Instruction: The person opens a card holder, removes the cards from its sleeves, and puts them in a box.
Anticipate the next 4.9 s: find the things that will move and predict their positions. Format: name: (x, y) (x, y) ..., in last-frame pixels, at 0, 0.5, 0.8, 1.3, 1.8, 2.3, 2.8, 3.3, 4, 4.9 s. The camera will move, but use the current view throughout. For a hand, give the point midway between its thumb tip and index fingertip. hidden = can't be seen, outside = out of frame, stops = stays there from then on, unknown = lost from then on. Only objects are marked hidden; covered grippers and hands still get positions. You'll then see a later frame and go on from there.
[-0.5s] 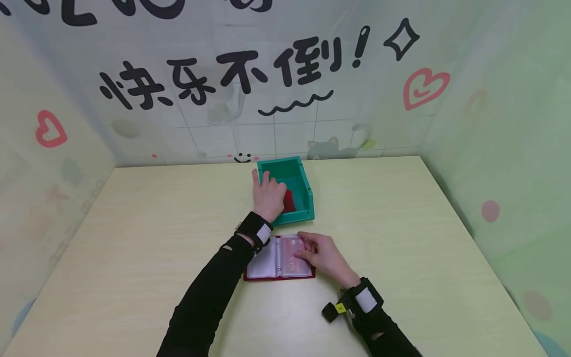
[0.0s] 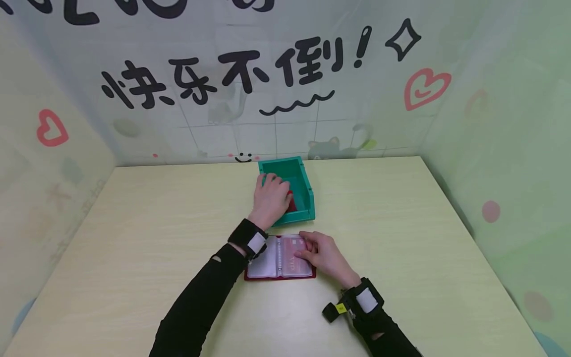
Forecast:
left hand: (287, 194) (284, 233) (282, 231) (271, 243) (279, 242) (280, 242) (279, 244) stops

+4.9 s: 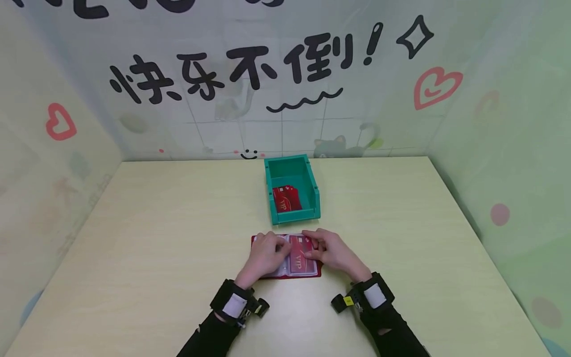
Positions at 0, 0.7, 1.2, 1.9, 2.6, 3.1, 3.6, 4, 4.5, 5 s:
red VIP card: (301, 254) (296, 254) (294, 254) (294, 254) (290, 253) (269, 250) (275, 215) (287, 192) (292, 197) (287, 199)
left hand: (287, 245) (280, 248) (279, 248) (283, 249) (278, 248) (264, 232) (270, 202) (284, 178) (288, 186) (285, 189)

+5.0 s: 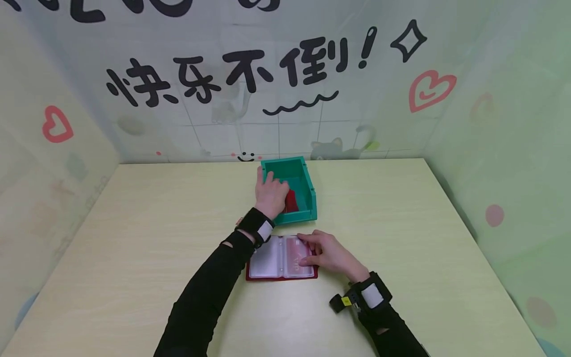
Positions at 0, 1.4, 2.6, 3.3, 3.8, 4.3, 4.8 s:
red VIP card: hidden (298, 257) (298, 257) (296, 256) (295, 256) (291, 256) (282, 255)
left hand: (281, 191) (275, 237) (281, 243) (280, 242) (278, 243) (278, 248) (274, 239)

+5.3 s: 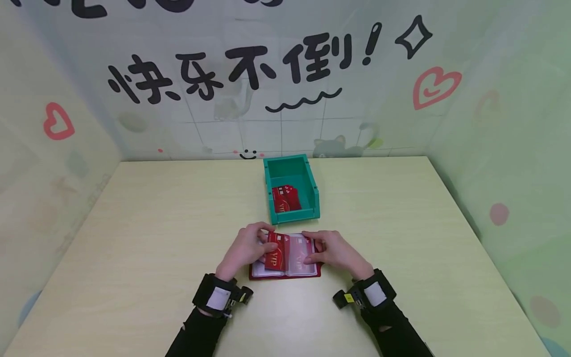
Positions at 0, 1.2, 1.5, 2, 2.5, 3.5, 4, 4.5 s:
red VIP card: (277, 252) (290, 193) (286, 199) stops
left hand: (272, 235) (285, 183) (282, 189) (300, 199) (288, 231) (285, 240) stops

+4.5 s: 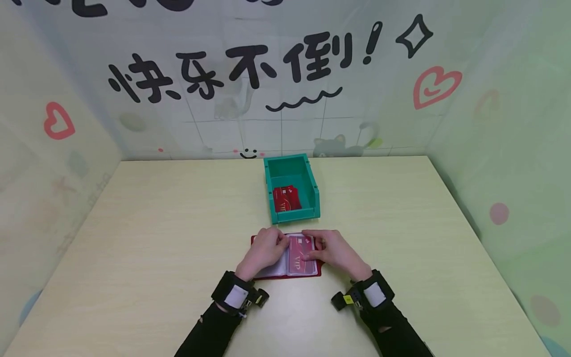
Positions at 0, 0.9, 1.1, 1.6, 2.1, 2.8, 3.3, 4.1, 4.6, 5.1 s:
red VIP card: (302, 254) (301, 254) (299, 254) (295, 253) (284, 252) (273, 230) (288, 192) (286, 198) stops
left hand: (284, 241) (284, 248) (283, 247) (280, 247) (273, 247) (272, 215) (285, 180) (284, 190) (291, 198) (287, 236)

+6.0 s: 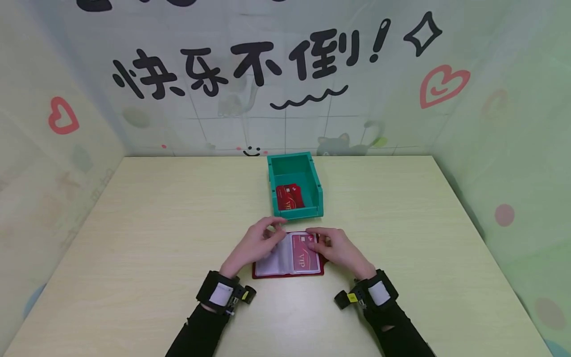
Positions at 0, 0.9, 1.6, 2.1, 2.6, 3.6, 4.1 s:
red VIP card: (304, 253) (304, 253) (303, 253) (300, 252) (293, 251) (273, 241) (290, 187)
left hand: (282, 226) (287, 240) (286, 244) (285, 245) (282, 244) (270, 226) (287, 174)

